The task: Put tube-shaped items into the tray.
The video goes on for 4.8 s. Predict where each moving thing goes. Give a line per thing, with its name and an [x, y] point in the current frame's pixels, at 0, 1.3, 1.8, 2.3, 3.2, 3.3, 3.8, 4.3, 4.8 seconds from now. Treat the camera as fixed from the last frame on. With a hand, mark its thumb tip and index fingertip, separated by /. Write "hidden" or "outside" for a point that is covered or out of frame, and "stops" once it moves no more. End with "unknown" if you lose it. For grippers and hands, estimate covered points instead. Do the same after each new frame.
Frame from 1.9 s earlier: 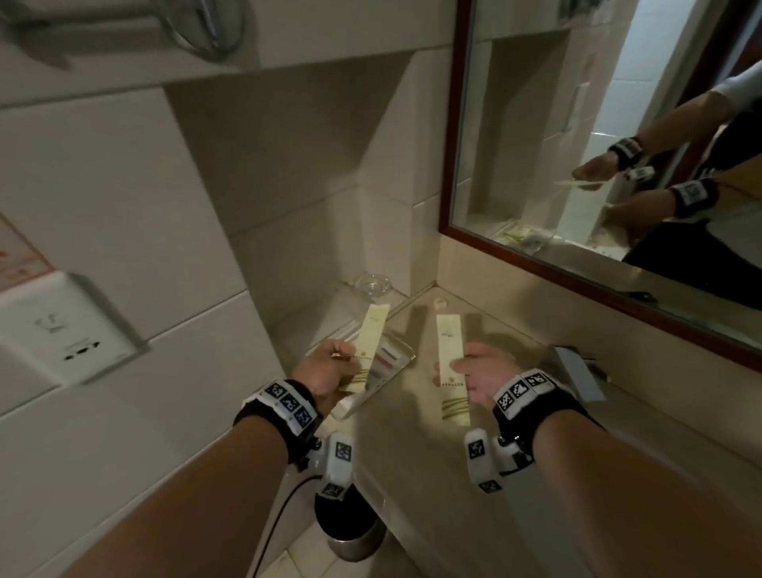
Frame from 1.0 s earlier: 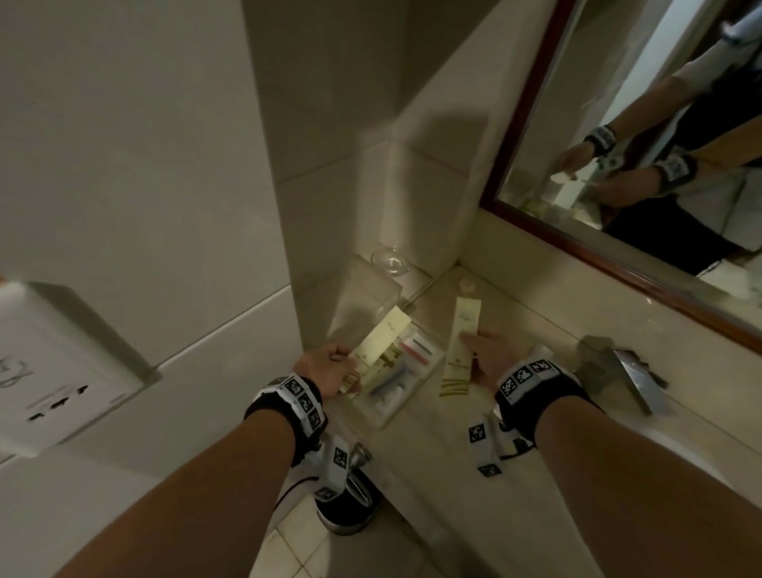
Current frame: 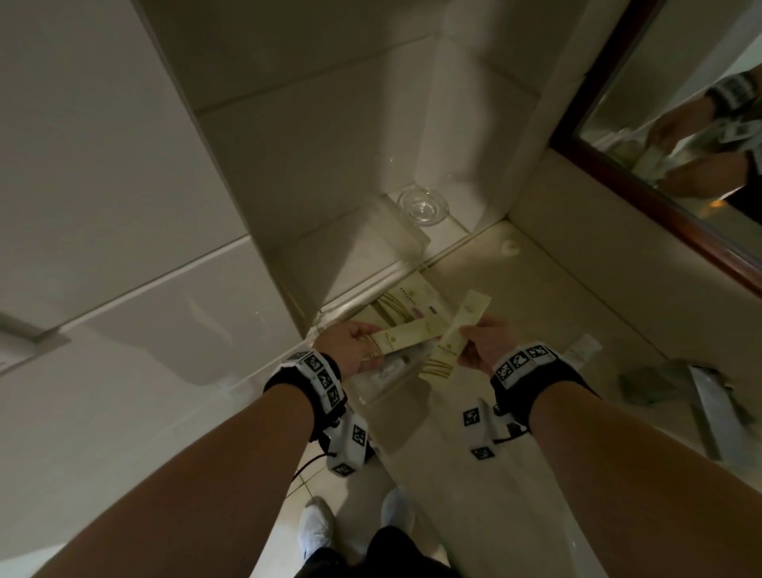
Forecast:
long pale yellow packet: [456, 335] [414, 343] [409, 340] [411, 342] [413, 343] [414, 343] [410, 344] [412, 352] [411, 354]
left hand: [375, 349]/[383, 334] [370, 343]/[370, 347] [372, 349]/[377, 343] [390, 358]/[385, 340] [374, 362]/[379, 351] [379, 366]/[380, 353] [383, 366]/[386, 345] [374, 365]/[386, 348] [374, 364]/[381, 354]
right hand: [462, 330]/[459, 325] [432, 343]/[427, 339] [433, 341]/[429, 347] [434, 346]/[433, 324] [448, 338]/[449, 325] [452, 334]/[452, 322] [441, 338]/[426, 307] [446, 344]/[430, 319] [436, 348]/[418, 322]

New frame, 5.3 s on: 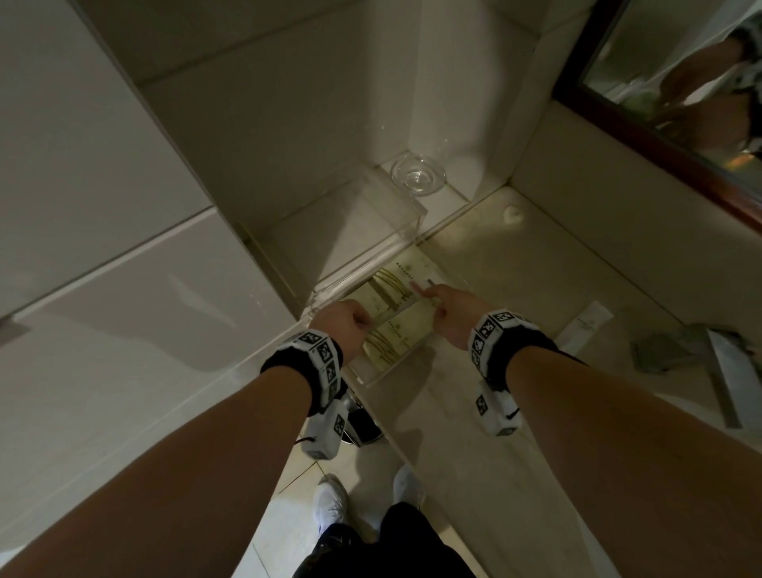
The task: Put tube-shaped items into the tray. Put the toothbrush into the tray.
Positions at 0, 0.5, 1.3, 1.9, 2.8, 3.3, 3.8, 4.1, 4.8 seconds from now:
long pale yellow packet: [402, 330] [404, 320] [405, 313] [413, 310] stops
white wrapped toothbrush: [579, 331] [579, 331] [579, 331] [579, 331] [579, 331] [579, 331] [579, 331] [581, 359] [659, 326]
left hand: [366, 325]/[371, 322] [386, 339]/[388, 323] [381, 313]/[380, 310] [427, 282]/[425, 296] [625, 366]/[612, 387] [575, 344]/[561, 362] [559, 339]/[550, 354] [575, 362]/[566, 375] [644, 351]/[642, 342]
right hand: [442, 311]/[424, 289] [432, 312]/[416, 303] [447, 301]/[434, 282] [547, 315]/[544, 293] [750, 427]/[729, 404] [660, 397]/[647, 382] [585, 369]/[585, 366] [565, 366]/[565, 380] [677, 353]/[659, 343]

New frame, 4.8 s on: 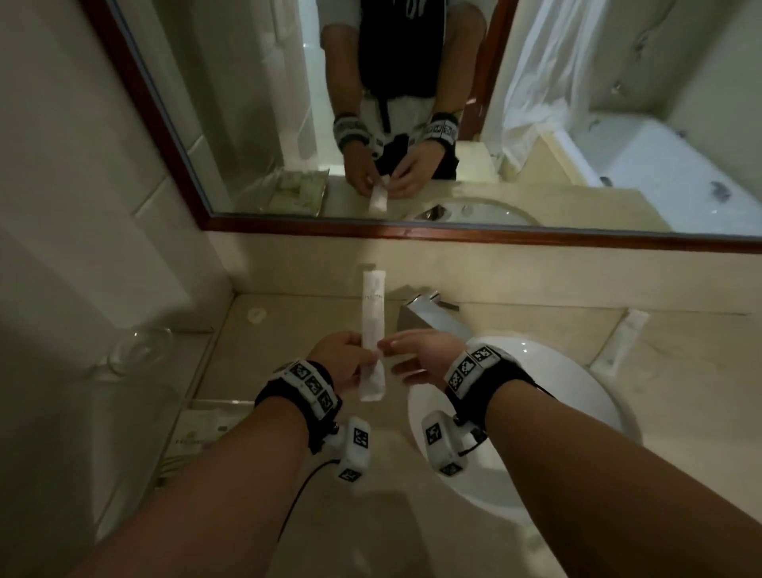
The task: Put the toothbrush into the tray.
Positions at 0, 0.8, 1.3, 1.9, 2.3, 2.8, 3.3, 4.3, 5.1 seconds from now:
white wrapped toothbrush: [373, 335] [572, 254] [594, 320] [588, 342] [599, 355] [596, 360] [549, 323] [147, 372] [122, 443]
white wrapped toothbrush: [619, 343] [619, 343] [619, 343] [619, 343] [633, 348] [620, 355] [606, 335] [356, 294] [240, 361]
left hand: [379, 356]/[377, 349] [595, 280]/[595, 269] [643, 334]/[626, 328] [633, 346]/[620, 345] [642, 354]/[631, 356] [638, 360]/[630, 360] [597, 333]/[580, 329] [159, 441]/[153, 430] [84, 488]/[91, 484]
right hand: [391, 344]/[380, 345] [698, 275]/[685, 279] [753, 357]/[743, 361] [683, 362]/[680, 366] [664, 359]/[659, 362] [651, 362]/[654, 376] [644, 340]/[645, 356] [351, 317]/[353, 318] [215, 369]/[223, 374]

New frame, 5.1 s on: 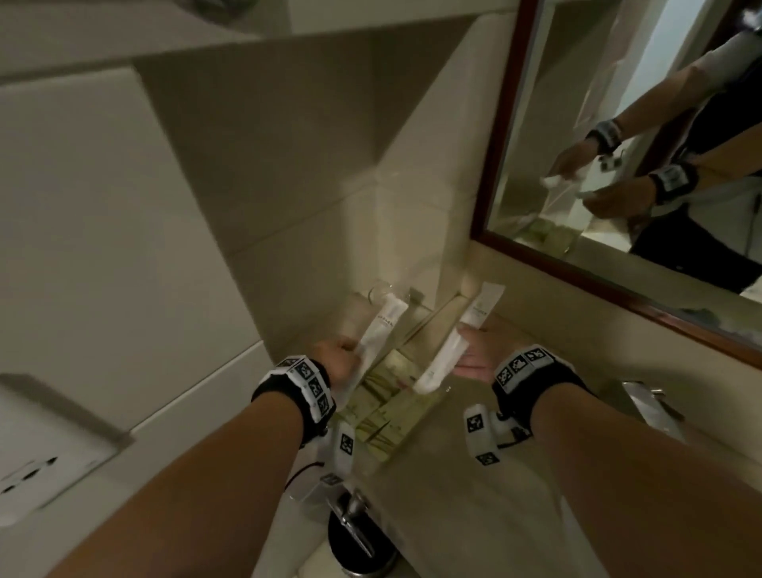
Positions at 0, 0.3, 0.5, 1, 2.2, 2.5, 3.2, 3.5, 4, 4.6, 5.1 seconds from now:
white wrapped toothbrush: [373, 343] [378, 371] [383, 374] [378, 371] [370, 376] [370, 378] [368, 382] [370, 381] [364, 385] stops
white wrapped toothbrush: [458, 338] [446, 372] [433, 383] [404, 385] [387, 394] [386, 393] [380, 394] stops
left hand: [365, 351]/[362, 352] [361, 379]/[367, 378] [366, 381]/[370, 379] [362, 386]/[370, 382] [360, 420]/[366, 394] [352, 418]/[366, 397] [351, 412]/[343, 397] [354, 416]/[348, 397] [359, 412]/[356, 409] [366, 444]/[371, 435] [368, 440]/[372, 423]
right hand: [456, 331]/[456, 338] [446, 363]/[446, 367] [438, 375]/[438, 375] [412, 381]/[409, 381] [418, 361]/[409, 358] [419, 354]/[409, 348] [412, 354]/[400, 349] [417, 357]/[408, 352] [430, 363]/[430, 367] [430, 371]/[420, 368] [426, 401]/[428, 385]

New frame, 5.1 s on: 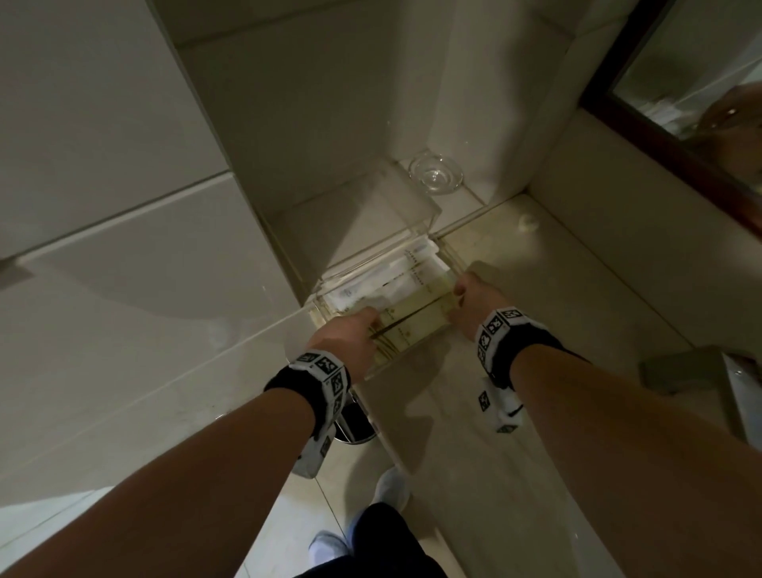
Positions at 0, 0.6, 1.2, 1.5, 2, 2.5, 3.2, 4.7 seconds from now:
left hand: [369, 338]/[378, 321] [411, 367]/[407, 321] [393, 345]/[384, 302] [393, 342]/[385, 300] [391, 346]/[392, 337] [385, 366]/[384, 328] [362, 353]/[368, 325] [381, 339]/[369, 298]
right hand: [449, 312]/[456, 294] [423, 331]/[424, 292] [419, 308]/[419, 279] [419, 301]/[419, 274] [448, 301]/[442, 307] [444, 309]/[435, 297] [457, 316]/[446, 305] [410, 308]/[397, 282]

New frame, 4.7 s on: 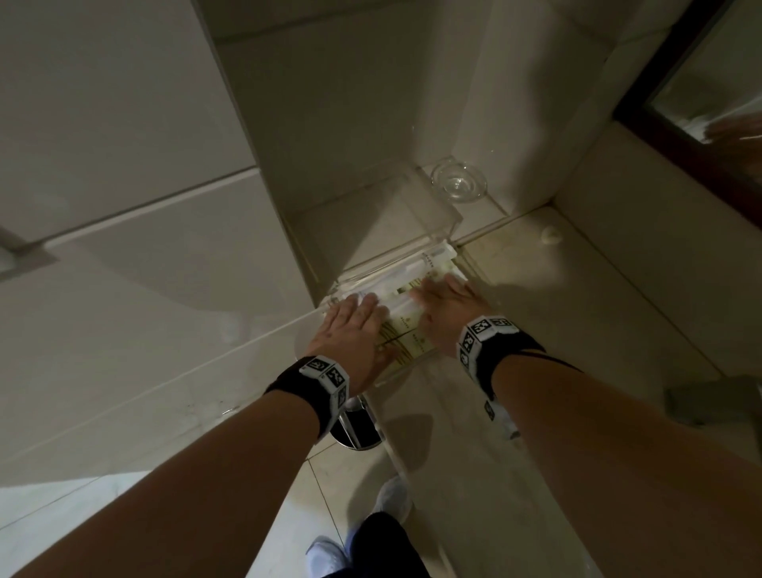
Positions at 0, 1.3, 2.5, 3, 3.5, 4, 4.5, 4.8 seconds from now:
clear acrylic tray: [405, 310] [405, 310] [410, 311] [412, 311] [408, 298] [406, 292] stops
left hand: [395, 345]/[385, 303] [395, 364]/[401, 342] [351, 343]/[357, 361] [364, 343]/[355, 351] [358, 327]/[350, 337] [348, 314]/[346, 326] [342, 304]/[334, 313] [341, 307]/[332, 294]
right hand: [425, 315]/[414, 287] [458, 303]/[469, 316] [468, 324]/[465, 326] [462, 326]/[464, 324] [460, 311]/[462, 309] [453, 306]/[455, 303] [432, 304]/[445, 319] [447, 308]/[444, 312]

